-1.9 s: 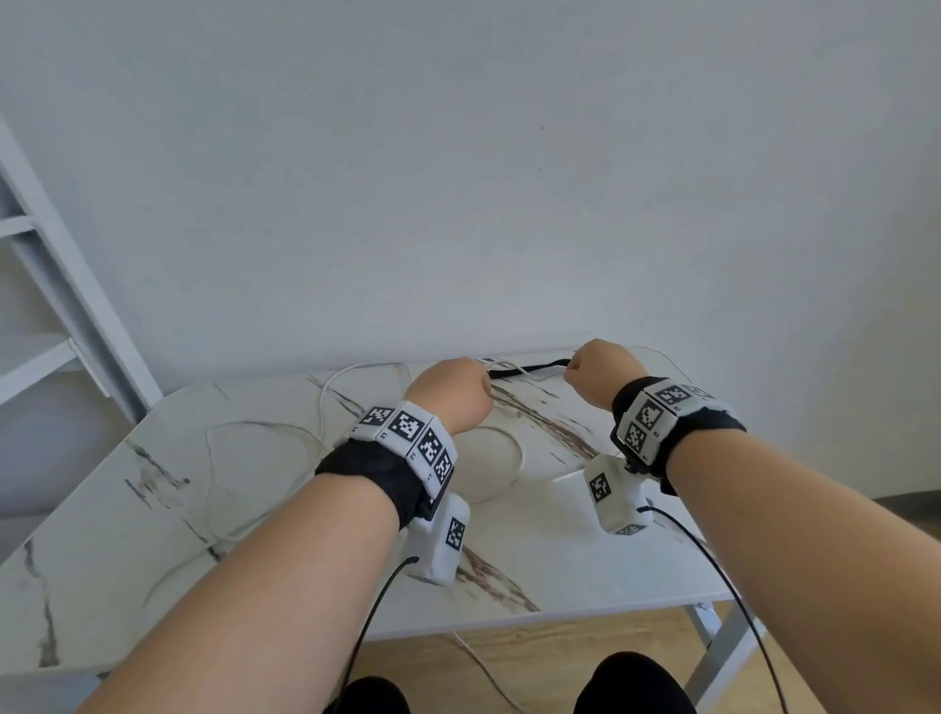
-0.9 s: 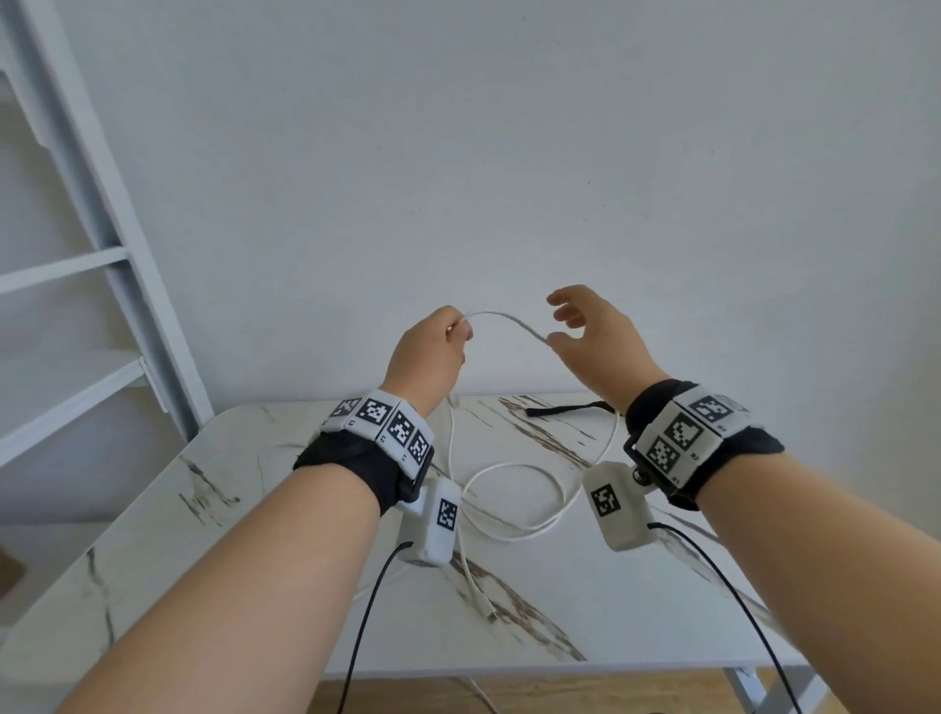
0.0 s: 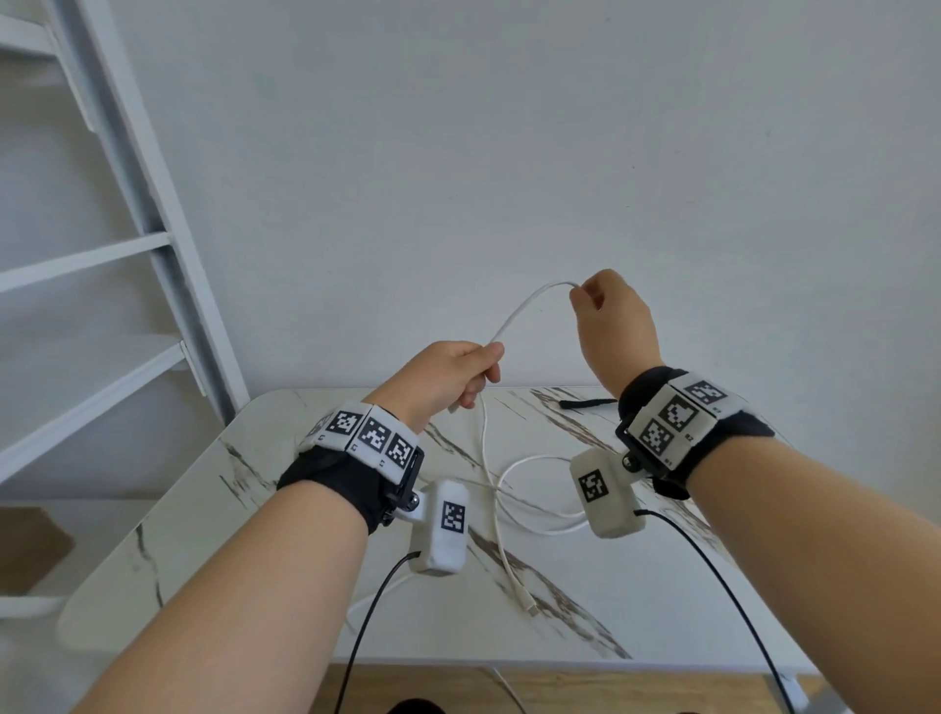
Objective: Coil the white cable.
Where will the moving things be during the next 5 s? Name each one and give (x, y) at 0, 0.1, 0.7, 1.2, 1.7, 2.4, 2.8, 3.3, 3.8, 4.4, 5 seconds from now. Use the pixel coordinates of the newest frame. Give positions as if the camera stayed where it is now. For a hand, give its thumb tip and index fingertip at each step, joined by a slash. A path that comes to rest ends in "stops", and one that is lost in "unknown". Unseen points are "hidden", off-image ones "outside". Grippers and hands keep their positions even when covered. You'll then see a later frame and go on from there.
white cable: (522, 308) (525, 311) (512, 326) (479, 397) (489, 365) (501, 345) (497, 314) (488, 331) (473, 369) (473, 338) (509, 337)
left hand: (501, 345)/(496, 381) (506, 347)/(500, 382) (481, 309)/(496, 320) (476, 318)/(475, 294) (447, 337)/(468, 324) (495, 332)/(523, 383) (489, 306)/(516, 338) (481, 294)/(511, 287) (453, 280)/(450, 253) (464, 328)/(476, 326) (507, 343)/(515, 368)
right hand: (581, 287)/(580, 298) (584, 289)/(582, 301) (550, 362)/(547, 376) (494, 422)/(492, 426) (523, 370)/(527, 377) (556, 300)/(551, 301) (562, 347)/(554, 358) (508, 397)/(503, 411) (498, 412)/(495, 418) (533, 328)/(517, 325) (556, 313)/(558, 320)

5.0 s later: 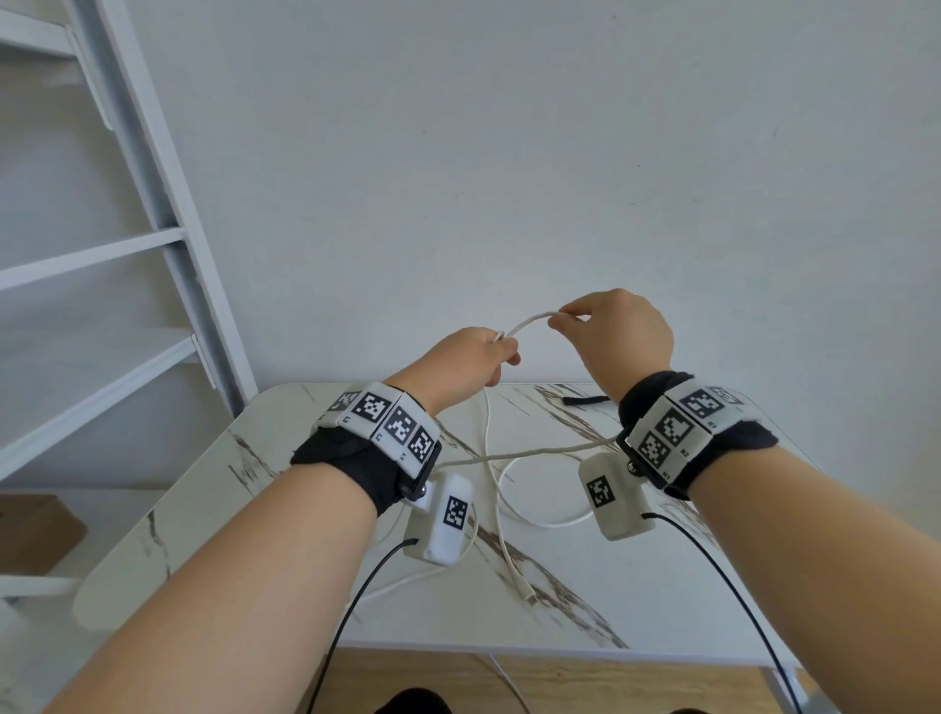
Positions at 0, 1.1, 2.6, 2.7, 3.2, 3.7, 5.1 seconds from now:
white cable: (512, 331) (489, 321) (465, 333) (466, 317) (487, 329) (468, 297) (433, 281)
left hand: (510, 338)/(518, 363) (486, 286)/(492, 280) (475, 335)/(458, 344) (470, 325)/(458, 345) (486, 307)/(492, 335) (451, 265)/(465, 278) (461, 283)/(466, 269)
right hand: (558, 309)/(561, 316) (517, 418)/(502, 426) (560, 320)/(549, 305) (557, 315)/(556, 310) (563, 314)/(549, 305) (576, 361)/(563, 365) (514, 357)/(505, 359)

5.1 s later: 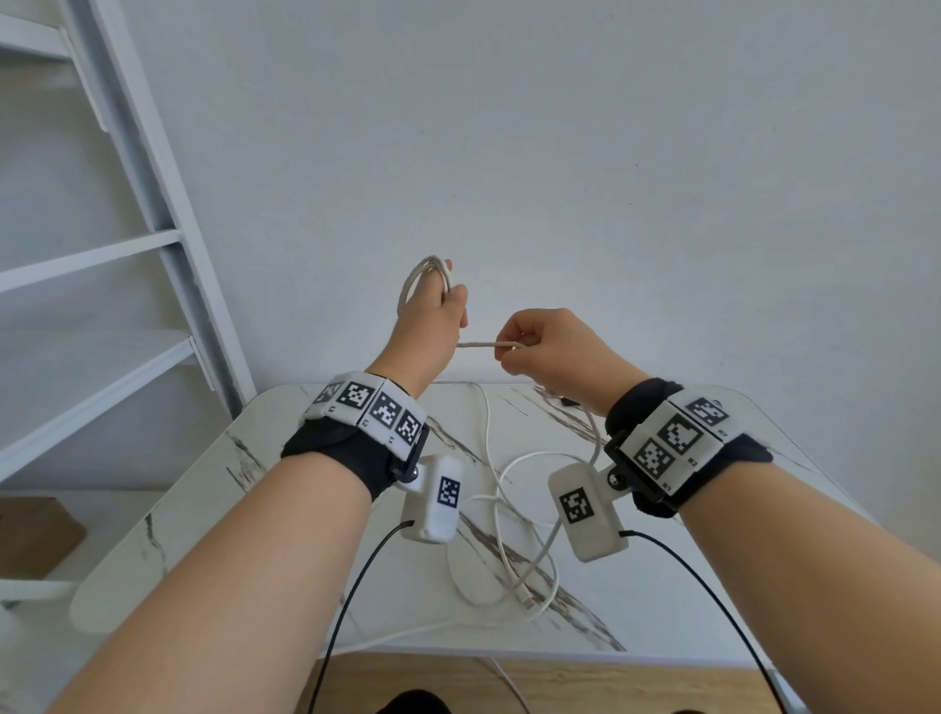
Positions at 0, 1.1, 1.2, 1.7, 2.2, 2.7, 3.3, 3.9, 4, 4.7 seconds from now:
white cable: (429, 283) (444, 295) (455, 299) (472, 316) (449, 310) (437, 286) (388, 309) (445, 323) (469, 330) (456, 321)
left hand: (457, 284)/(463, 270) (447, 306)/(446, 337) (464, 313)/(472, 346) (467, 272)/(493, 317) (442, 281)/(467, 278) (454, 298)/(456, 278) (423, 314)/(415, 302) (473, 332)/(466, 356) (500, 335)/(482, 363) (456, 293)/(457, 313)
right hand: (511, 358)/(501, 360) (546, 290)/(546, 311) (553, 281)/(551, 304) (561, 306)/(563, 324) (515, 375)/(514, 385) (496, 399)/(492, 400) (533, 353)/(521, 356) (538, 292)/(543, 303) (541, 287)/(546, 298) (543, 322)/(544, 324)

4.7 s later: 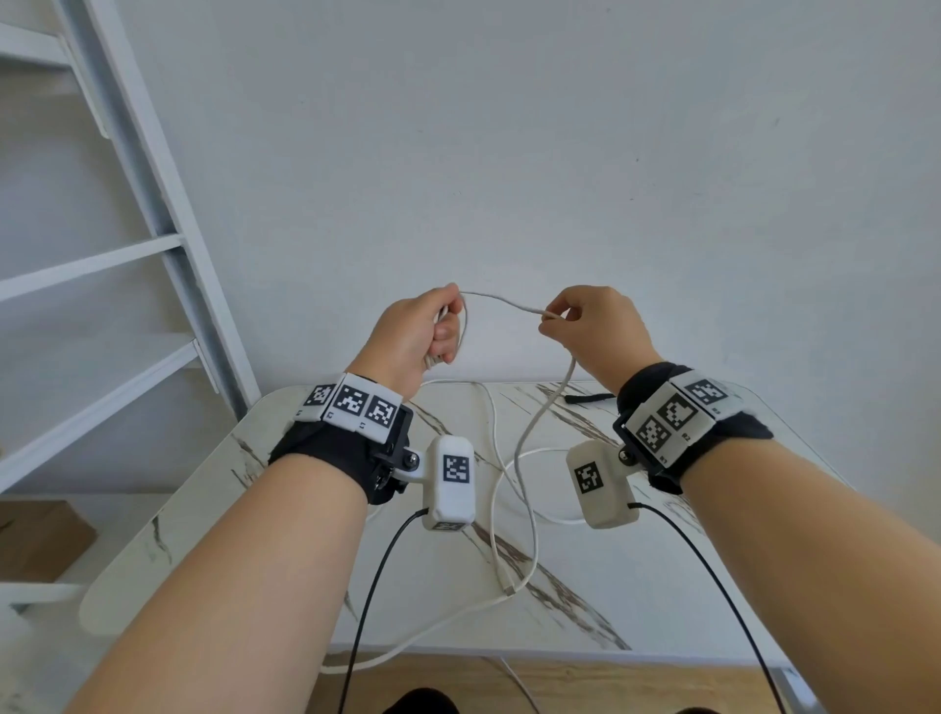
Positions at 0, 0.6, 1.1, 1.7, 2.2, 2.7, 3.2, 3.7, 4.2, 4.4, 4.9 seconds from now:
white cable: (456, 321) (436, 323) (443, 312) (405, 303) (444, 319) (458, 332) (484, 332) (462, 300) (433, 306) (415, 293) (395, 325)
left hand: (456, 293)/(457, 313) (417, 287)/(427, 304) (437, 276)/(454, 275) (436, 322)/(440, 330) (483, 325)/(469, 350) (474, 334)/(469, 362) (481, 294)/(515, 325) (441, 257)/(485, 263) (438, 274)/(443, 279) (435, 292)/(438, 282) (430, 338)/(424, 348)
right hand: (544, 320)/(545, 322) (552, 335)/(557, 351) (476, 397)/(482, 405) (493, 370)/(483, 375) (511, 321)/(519, 325) (540, 292)/(534, 306) (546, 313)/(529, 304) (541, 357)/(531, 368) (475, 414)/(475, 420) (475, 413)/(477, 416) (504, 337)/(501, 345)

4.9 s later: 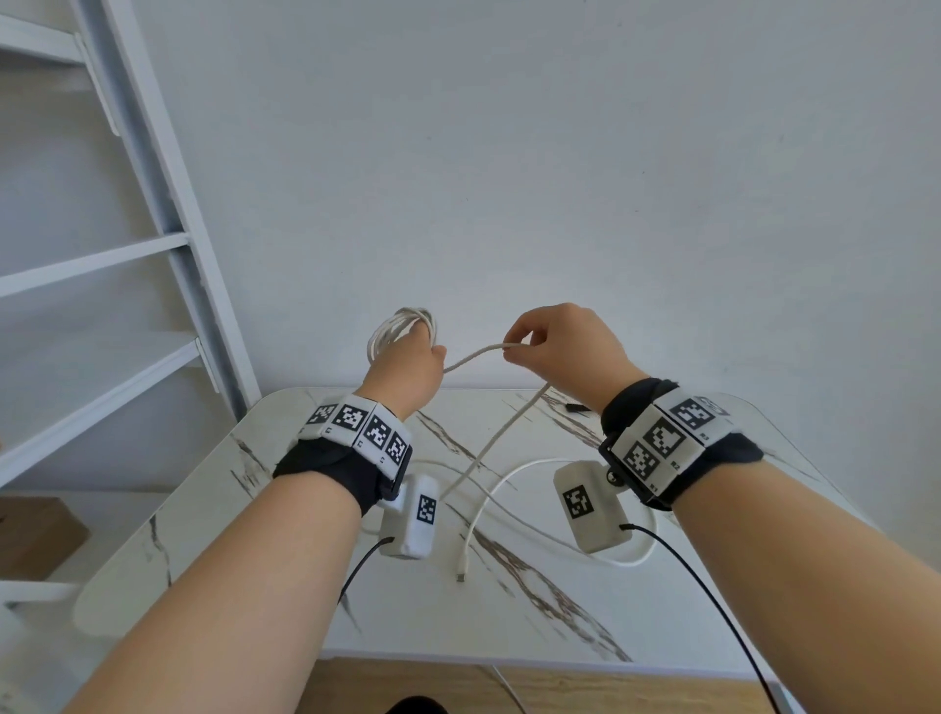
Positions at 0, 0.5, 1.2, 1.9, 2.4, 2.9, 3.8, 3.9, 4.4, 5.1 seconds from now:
white cable: (401, 330) (459, 348) (435, 333) (466, 323) (439, 310) (432, 290) (458, 351) (458, 356) (439, 346) (467, 335)
left hand: (435, 343)/(429, 353) (482, 364)/(469, 372) (441, 309)/(460, 329) (457, 284)/(488, 294) (434, 288)/(452, 272) (459, 312)/(453, 283) (478, 382)/(459, 375) (479, 384)/(458, 378) (444, 301)/(458, 334) (455, 288)/(472, 322)
right hand: (510, 344)/(507, 352) (526, 327)/(543, 342) (550, 339)/(556, 355) (512, 402)/(519, 414) (534, 434)/(526, 432) (471, 448)/(484, 448) (527, 365)/(525, 372) (526, 364)/(528, 366) (540, 365)/(535, 372) (526, 356)/(527, 370)

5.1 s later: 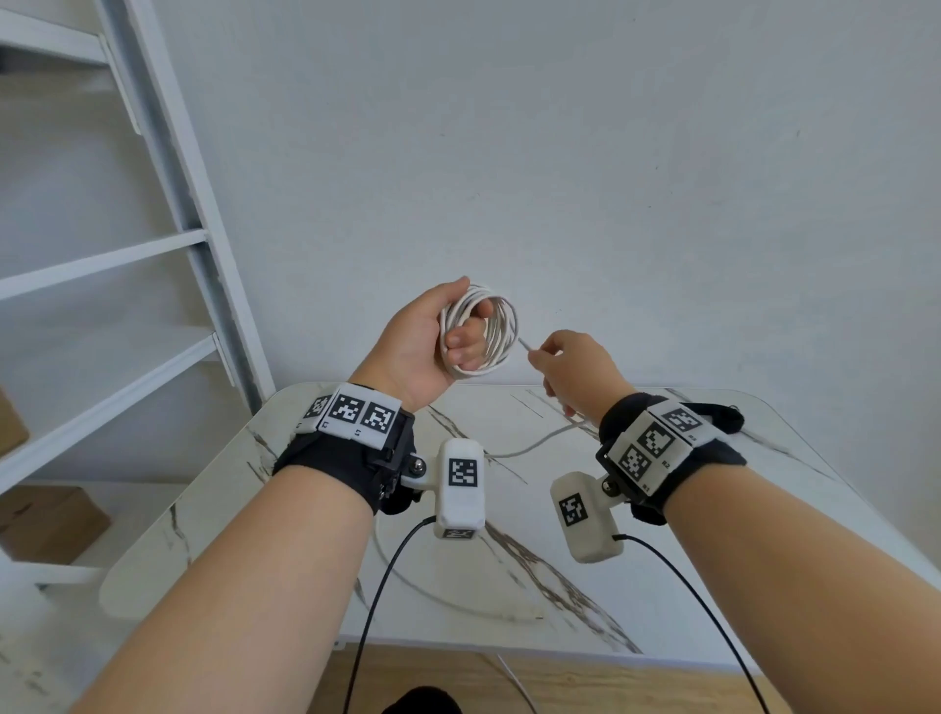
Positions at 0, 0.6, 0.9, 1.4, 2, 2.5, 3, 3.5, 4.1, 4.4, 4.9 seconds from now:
white cable: (479, 330) (456, 321) (431, 303) (432, 325) (438, 330) (414, 288) (452, 303) (470, 361) (468, 325) (447, 319) (425, 327)
left hand: (468, 284)/(485, 317) (446, 290)/(465, 293) (445, 297)/(446, 304) (464, 336)/(461, 338) (481, 348)/(456, 343) (430, 284)/(439, 299) (465, 301)/(475, 326) (483, 313)/(493, 358) (442, 273)/(473, 304) (417, 276)/(451, 290) (412, 298)/(425, 295)
right hand: (538, 352)/(538, 365) (497, 415)/(499, 421) (488, 428)/(488, 433) (517, 358)/(497, 365) (553, 332)/(549, 331) (576, 385)/(566, 390) (549, 341)/(550, 354) (568, 296)/(561, 316) (521, 353)/(514, 374) (522, 350)/(511, 379) (596, 317)/(570, 340)

